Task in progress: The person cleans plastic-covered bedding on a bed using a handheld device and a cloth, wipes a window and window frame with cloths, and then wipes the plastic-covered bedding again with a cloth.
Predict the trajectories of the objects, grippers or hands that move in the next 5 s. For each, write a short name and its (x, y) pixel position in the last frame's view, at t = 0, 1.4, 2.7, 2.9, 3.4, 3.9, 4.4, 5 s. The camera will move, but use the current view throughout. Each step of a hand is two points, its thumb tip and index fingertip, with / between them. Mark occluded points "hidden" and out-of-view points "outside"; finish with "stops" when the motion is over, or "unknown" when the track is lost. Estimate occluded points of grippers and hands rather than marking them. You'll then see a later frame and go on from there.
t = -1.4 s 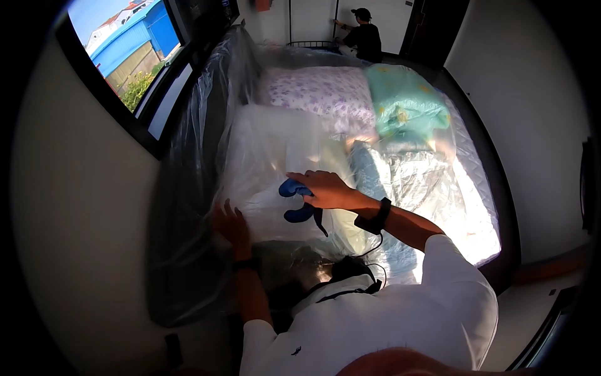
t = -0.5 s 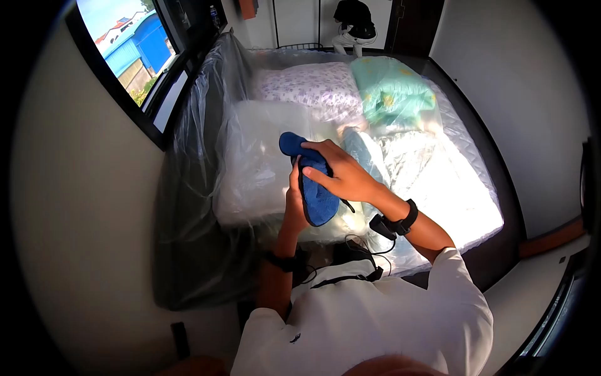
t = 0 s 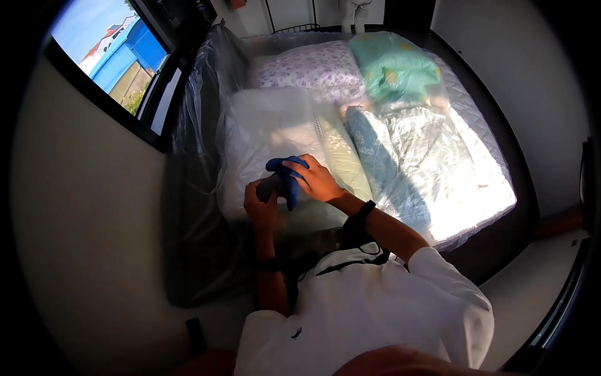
blue and gray cleaning cloth: (283, 180) (316, 169) (323, 184) (305, 186) (369, 196) (386, 199) (418, 191) (425, 190)
left hand: (277, 189)/(269, 183) (257, 190)/(242, 186) (244, 202)/(239, 192) (241, 204)/(236, 197) (232, 204)/(224, 193) (390, 207)/(388, 193) (401, 221)/(397, 208) (400, 222)/(391, 209)
right hand: (299, 180)/(289, 164) (316, 190)/(310, 166) (317, 202)/(322, 173) (309, 212)/(306, 184) (374, 206)/(373, 185) (396, 211)/(390, 194) (425, 197)/(421, 183) (431, 196)/(427, 185)

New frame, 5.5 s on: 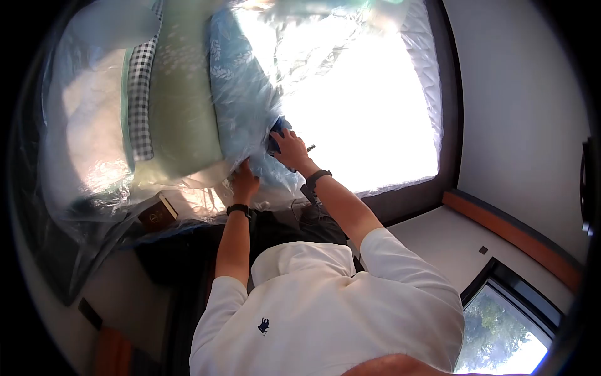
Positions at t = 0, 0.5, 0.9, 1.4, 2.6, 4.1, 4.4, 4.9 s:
blue and gray cleaning cloth: (279, 136) (348, 119) (375, 128) (303, 114) (374, 83) (299, 108) (260, 93) (380, 91)
left hand: (257, 175)/(247, 155) (258, 168)/(246, 151) (283, 132)/(276, 129) (295, 150)/(287, 129) (292, 151)/(277, 130) (299, 117)/(275, 107) (278, 98)/(252, 89) (384, 112)/(383, 87)
right hand: (277, 151)/(274, 130) (357, 136)/(363, 118) (368, 133)/(367, 121) (308, 111)/(306, 94) (390, 101)/(391, 88) (375, 115)/(375, 114) (366, 117)/(369, 113) (363, 121)/(359, 115)

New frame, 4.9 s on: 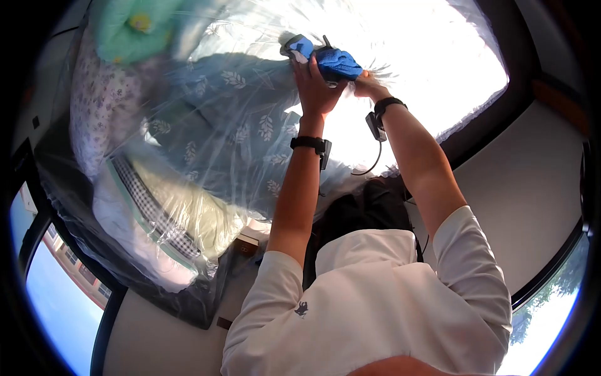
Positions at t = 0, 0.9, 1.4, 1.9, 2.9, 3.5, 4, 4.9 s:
blue and gray cleaning cloth: (324, 61) (276, 120) (357, 26) (292, 132) (349, 168) (464, 228) (426, 314) (400, 371)
left hand: (353, 82)/(324, 54) (263, 149)/(253, 141) (253, 163)/(255, 163) (269, 168)/(272, 173) (322, 177)/(299, 166) (457, 223)/(467, 212) (435, 300)/(440, 300) (420, 368)/(423, 364)
right hand: (356, 85)/(350, 76) (287, 130)/(268, 121) (362, 40)/(366, 25) (312, 146)/(296, 138) (339, 176)/(347, 157) (464, 242)/(470, 231) (412, 327)/(412, 326) outside

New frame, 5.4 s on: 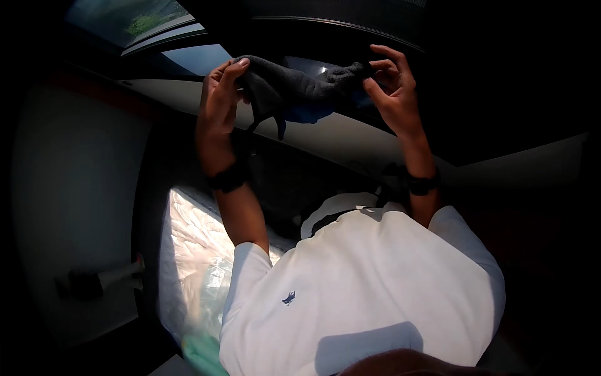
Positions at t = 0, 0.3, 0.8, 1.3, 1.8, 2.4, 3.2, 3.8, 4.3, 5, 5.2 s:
blue and gray cleaning cloth: (302, 89) (326, 80) (352, 104) (335, 96) (316, 84) (307, 88) (238, 71) (230, 74) (231, 82) (241, 80) (240, 79)
left hand: (248, 58)/(256, 65) (207, 63)/(241, 52) (333, 78)/(321, 53) (333, 69)/(310, 58) (307, 63)/(288, 60) (290, 63)/(276, 61) (230, 55)/(222, 55) (223, 59)/(213, 61) (226, 65)/(216, 64) (237, 72)/(225, 80) (233, 70)/(222, 78)
right hand: (370, 77)/(385, 43) (491, 116)/(486, 74) (369, 107)/(377, 68) (350, 118)/(361, 79) (311, 107)/(321, 65) (316, 108)/(323, 75) (243, 91)/(249, 57) (228, 93)/(242, 59) (240, 105)/(252, 76) (250, 109)/(263, 77) (247, 106)/(260, 76)

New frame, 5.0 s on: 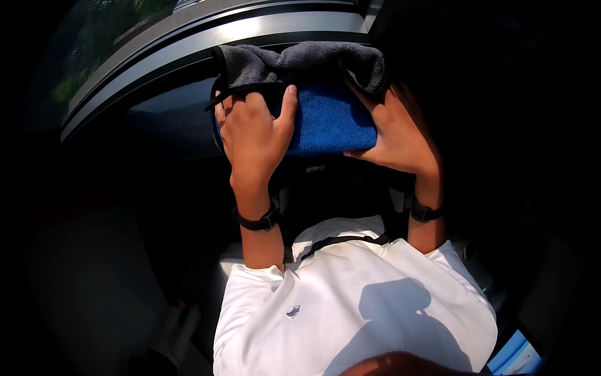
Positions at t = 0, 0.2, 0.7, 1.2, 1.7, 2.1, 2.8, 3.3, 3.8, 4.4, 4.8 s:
blue and gray cleaning cloth: (310, 102) (308, 100) (300, 108) (314, 102) (297, 115) (300, 117) (293, 126) (284, 111) (264, 109) (209, 122) (214, 117)
left hand: (297, 87)/(268, 113) (287, 86)/(259, 112) (273, 103)/(246, 110) (266, 86)/(245, 109) (257, 80)/(235, 90) (219, 82)/(190, 78) unknown
right hand: (351, 148)/(357, 82) (345, 145)/(352, 82) (351, 145)/(363, 75) (352, 146)/(378, 61) (354, 119)/(374, 83) (342, 137)/(367, 78) (325, 122)/(346, 83) (324, 118)/(351, 82) (290, 91)/(321, 76) (222, 123)/(237, 95) (225, 110)/(247, 68)

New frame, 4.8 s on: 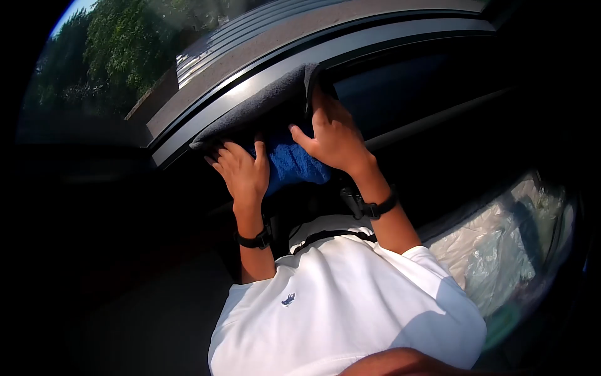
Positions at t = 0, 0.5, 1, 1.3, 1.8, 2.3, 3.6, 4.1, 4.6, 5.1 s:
blue and gray cleaning cloth: (279, 139) (219, 166) (211, 169) (187, 174) (198, 172) (201, 174) (227, 163) (233, 163) (235, 160) (290, 109)
left hand: (257, 137)/(217, 135) (191, 167)/(156, 160) (195, 177)/(181, 165) (187, 180)/(156, 167) (195, 192)/(182, 164) (202, 171)/(158, 140) (213, 162)/(174, 139) (216, 167)/(175, 142) (205, 197)/(177, 142) (232, 106)/(217, 94)
right hand: (293, 126)/(309, 78) (233, 147)/(219, 113) (207, 124)/(222, 66) (177, 120)/(179, 83) (197, 143)/(188, 133) (189, 148)/(193, 114) (228, 170)/(199, 124) (237, 168)/(201, 119) (255, 161)/(209, 100) (301, 90)/(279, 29)

